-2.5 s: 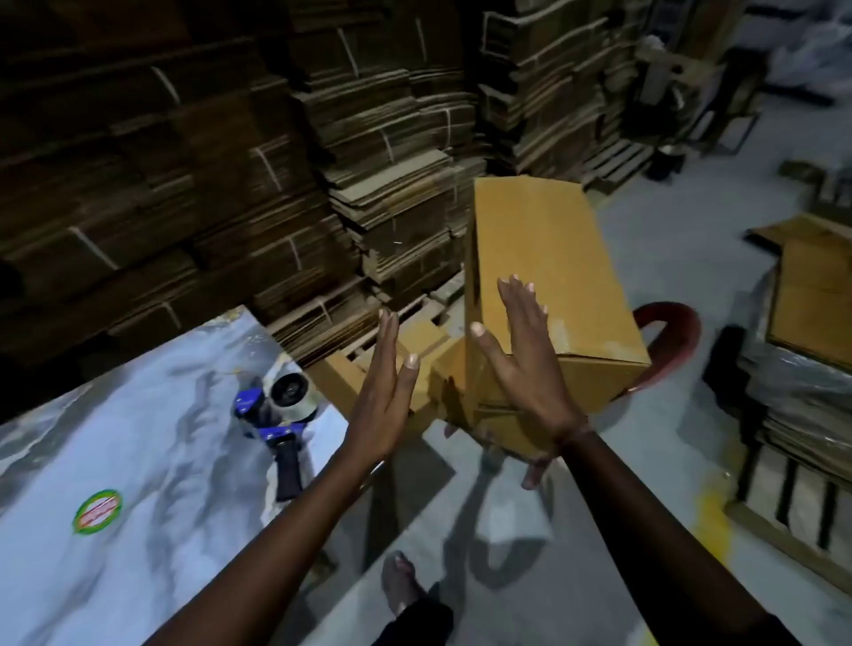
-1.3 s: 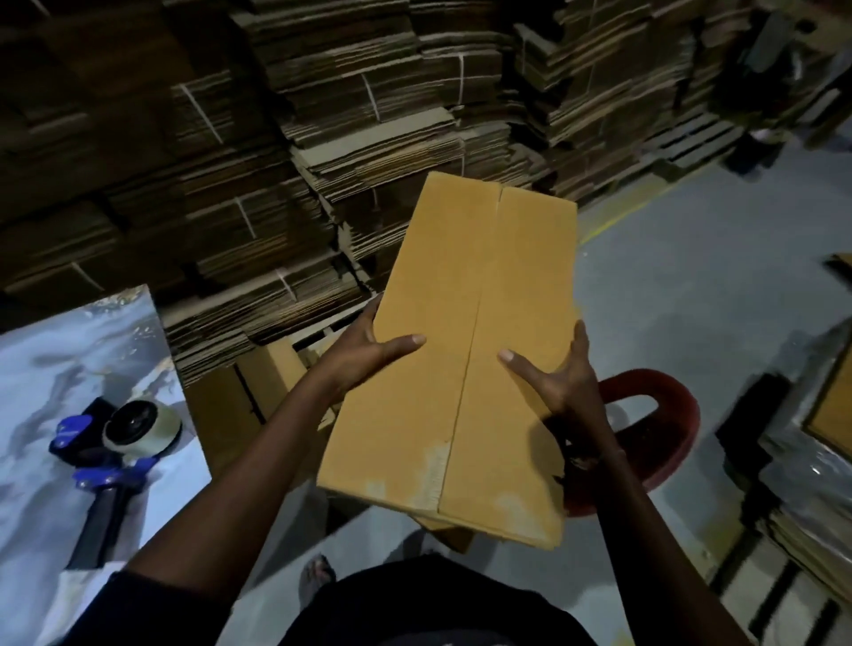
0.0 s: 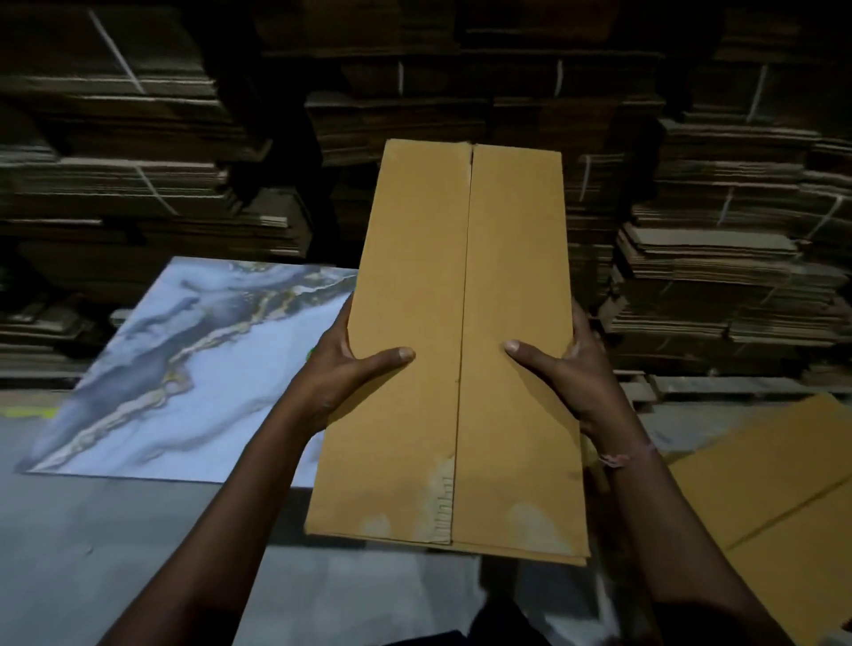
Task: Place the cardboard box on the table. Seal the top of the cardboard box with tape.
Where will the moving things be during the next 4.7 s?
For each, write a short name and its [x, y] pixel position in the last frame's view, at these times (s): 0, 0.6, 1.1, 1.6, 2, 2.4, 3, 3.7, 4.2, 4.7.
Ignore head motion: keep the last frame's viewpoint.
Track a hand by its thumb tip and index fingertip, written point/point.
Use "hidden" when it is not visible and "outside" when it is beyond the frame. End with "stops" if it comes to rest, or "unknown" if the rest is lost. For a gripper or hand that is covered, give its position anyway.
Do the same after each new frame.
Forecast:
brown cardboard box: [461, 346] [320, 296] [288, 317] [287, 320] [288, 322] [290, 327] [290, 327] [276, 298] [256, 293] [234, 259]
blue and black tape dispenser: [457, 392] [457, 392] [457, 392] [457, 392] [457, 390] [452, 381] [396, 279] [354, 245] [342, 237] [334, 208]
left hand: [408, 352]/[383, 291] [275, 304]/[258, 263] [252, 325]/[242, 288] [265, 318]/[261, 280] [291, 326]/[301, 299] [296, 331]/[304, 299] [300, 301]/[313, 275] [297, 223]/[303, 208] [277, 234]/[281, 222] [285, 214]/[281, 188]
right hand: [511, 348]/[550, 290] [361, 296]/[388, 256] [321, 312]/[353, 280] [359, 333]/[354, 336] [419, 415]/[451, 435] [411, 410]/[417, 416] [355, 292]/[359, 295] [312, 253]/[322, 261] [305, 242]/[309, 253] [302, 215]/[307, 226]

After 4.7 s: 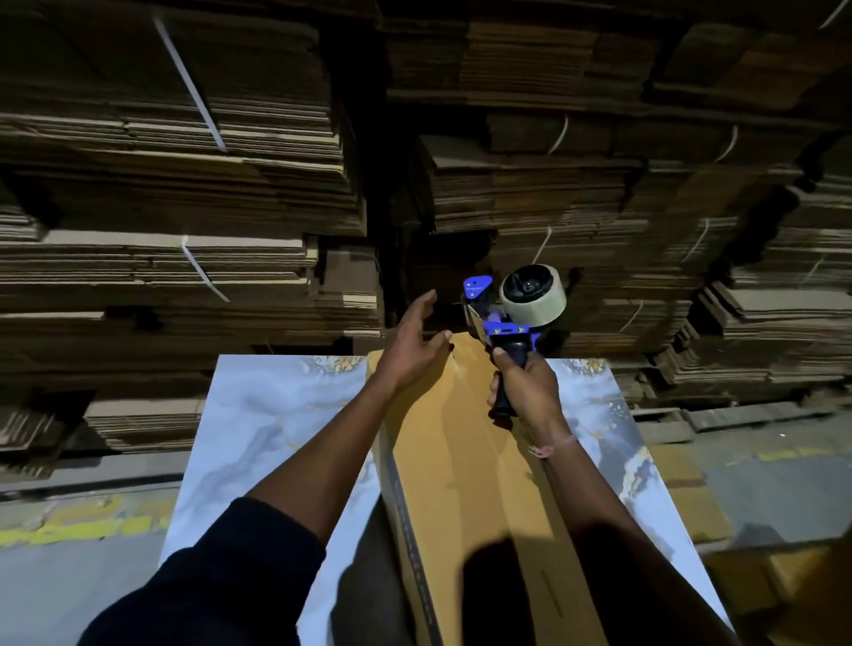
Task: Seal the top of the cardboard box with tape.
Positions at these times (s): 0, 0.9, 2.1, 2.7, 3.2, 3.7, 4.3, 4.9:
blue and black tape dispenser: [511, 324] [499, 301] [481, 299] [478, 306] [478, 319] [478, 322] [470, 327] [473, 337]
left hand: [449, 336]/[433, 293] [442, 320]/[446, 298] [421, 338]/[434, 332] [436, 349]/[432, 340] [432, 349]/[429, 342] [427, 361]/[422, 302] [426, 351]/[428, 329] [415, 343]/[425, 339]
right hand: [501, 352]/[500, 363] [481, 328]/[495, 339] [478, 345]/[499, 337] [473, 353]/[490, 343] [478, 368]/[493, 354] [476, 371]/[493, 355] [472, 376]/[483, 364] [474, 384]/[486, 375]

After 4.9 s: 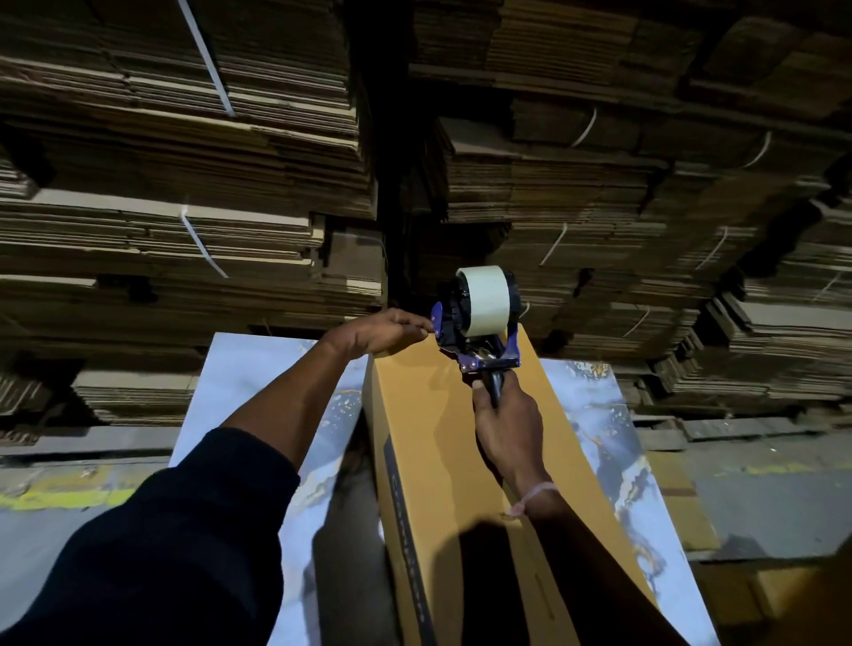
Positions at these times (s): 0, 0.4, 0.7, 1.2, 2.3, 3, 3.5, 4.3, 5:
blue and black tape dispenser: [481, 333] [481, 333] [490, 336] [488, 348] [492, 363] [508, 389] [503, 389] [506, 389] [530, 452]
left hand: [420, 335]/[430, 332] [422, 337]/[433, 332] [424, 337]/[438, 331] [425, 336]/[432, 341] [427, 334]/[441, 320] [462, 330]/[461, 328] [453, 333]/[461, 323] [450, 369]/[469, 342] [467, 418]/[485, 409]
right hand: [480, 383]/[493, 374] [482, 384]/[493, 376] [489, 388]/[500, 375] [489, 398]/[498, 386] [498, 422]/[509, 403] [511, 453]/[520, 443] [511, 451]/[520, 446] [512, 454]/[516, 451] [539, 523]/[543, 521]

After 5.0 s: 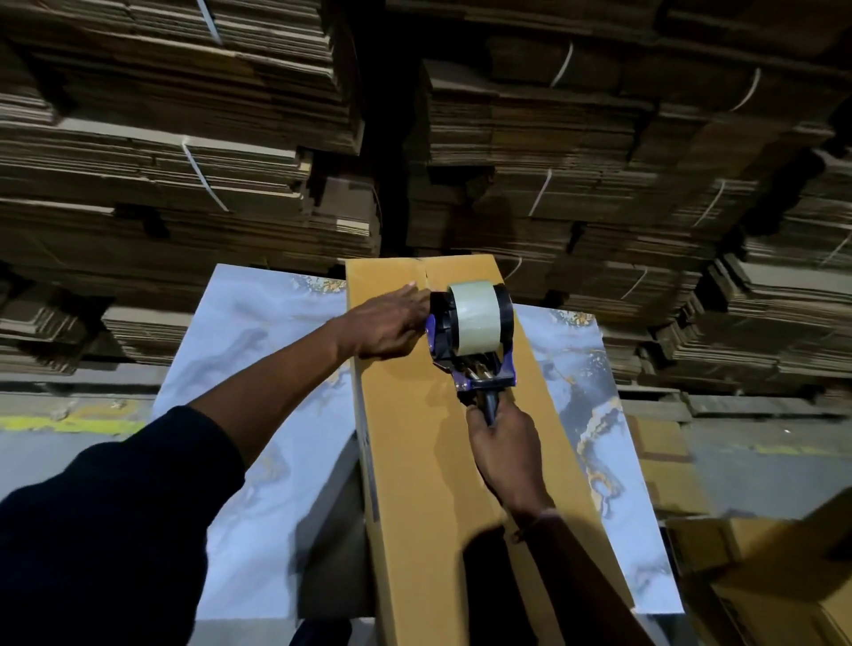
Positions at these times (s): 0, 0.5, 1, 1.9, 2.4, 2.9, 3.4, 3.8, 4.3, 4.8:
brown cardboard box: [473, 440] [473, 440] [473, 440] [449, 385] [449, 387] [449, 387] [449, 387] [449, 387] [441, 374] [432, 354]
blue and black tape dispenser: [474, 349] [476, 364] [482, 394] [463, 333] [463, 327] [488, 403] [488, 402] [508, 456] [500, 438] [487, 419]
left hand: [423, 323]/[443, 320] [422, 327]/[441, 316] [428, 362]/[447, 346] [412, 303]/[437, 290] [409, 318]/[432, 310] [424, 318]/[442, 301] [444, 382]/[454, 375] [444, 378]/[464, 361] [433, 386]/[459, 375] [419, 368]/[449, 349]
right hand: [476, 408]/[482, 410] [478, 428]/[484, 427] [485, 463]/[492, 462] [466, 391]/[471, 393] [468, 389]/[474, 387] [494, 480]/[496, 468] [493, 477]/[496, 470] [516, 538]/[516, 531] [497, 507]/[506, 522] [484, 487]/[492, 502]

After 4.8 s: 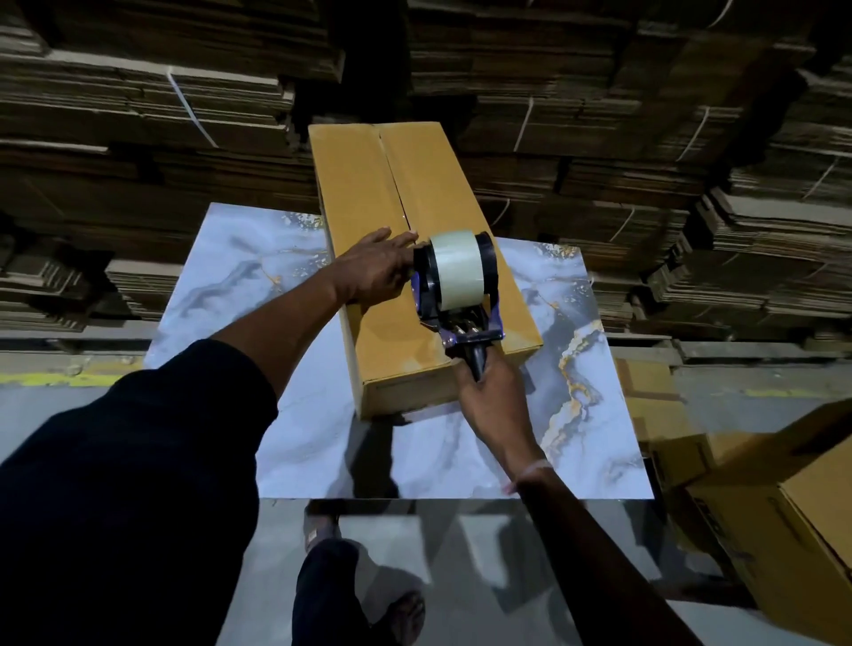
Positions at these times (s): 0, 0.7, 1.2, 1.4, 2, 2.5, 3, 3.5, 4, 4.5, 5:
blue and black tape dispenser: [459, 298] [484, 353] [487, 376] [497, 420] [485, 421] [477, 416] [479, 418] [478, 418] [492, 433] [546, 444] [561, 427]
left hand: [401, 273]/[429, 256] [424, 322]/[445, 316] [428, 325]/[454, 314] [432, 326]/[457, 311] [440, 356]/[471, 339] [449, 358]/[472, 339] [450, 361]/[472, 339] [451, 362]/[472, 338] [447, 359]/[473, 337] [472, 361]/[481, 315] [480, 367]/[483, 315]
right hand: [459, 360]/[465, 370] [484, 423]/[488, 433] [485, 445]/[496, 463] [488, 489]/[508, 516] [468, 472]/[469, 479] [477, 465]/[474, 468] [484, 455]/[496, 471] [489, 457]/[501, 472] [499, 479]/[508, 481] [519, 493]/[534, 498] [519, 469]/[542, 486]

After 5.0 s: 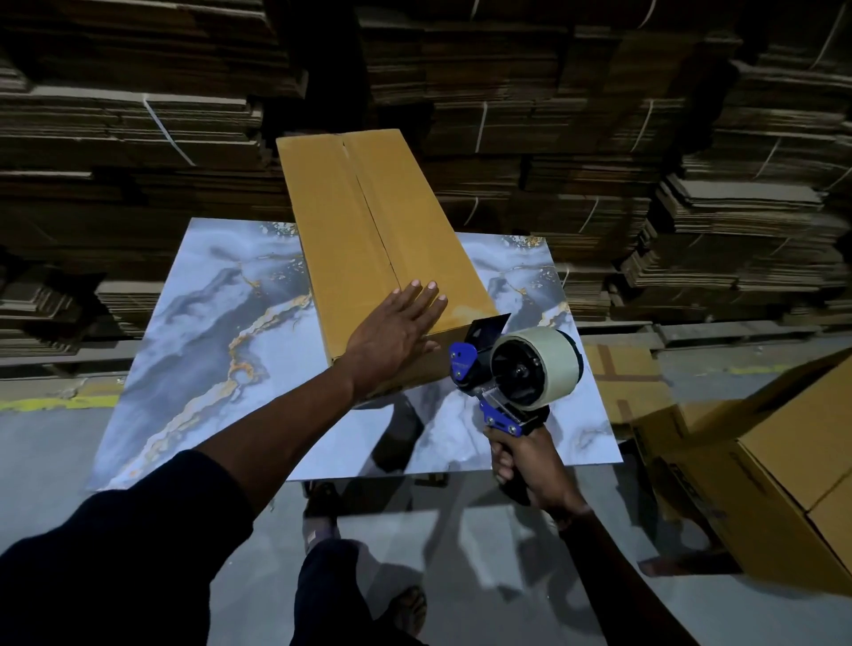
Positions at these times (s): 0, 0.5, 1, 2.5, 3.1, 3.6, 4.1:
brown cardboard box: [381, 258] [381, 258] [381, 258] [392, 283] [401, 298] [343, 309] [295, 283]
blue and black tape dispenser: [516, 390] [522, 360] [481, 258] [479, 181] [544, 165] [549, 153] [504, 170]
left hand: [440, 342]/[441, 295] [442, 342]/[437, 293] [411, 274]/[399, 238] [408, 155]/[386, 151] [490, 202]/[452, 172] [497, 245]/[484, 199] [471, 316]/[492, 279]
right hand: [482, 432]/[501, 444] [487, 405]/[505, 422] [449, 300]/[462, 316] [446, 224]/[460, 230] [511, 205]/[523, 212] [521, 196]/[537, 202] [489, 210]/[504, 216]

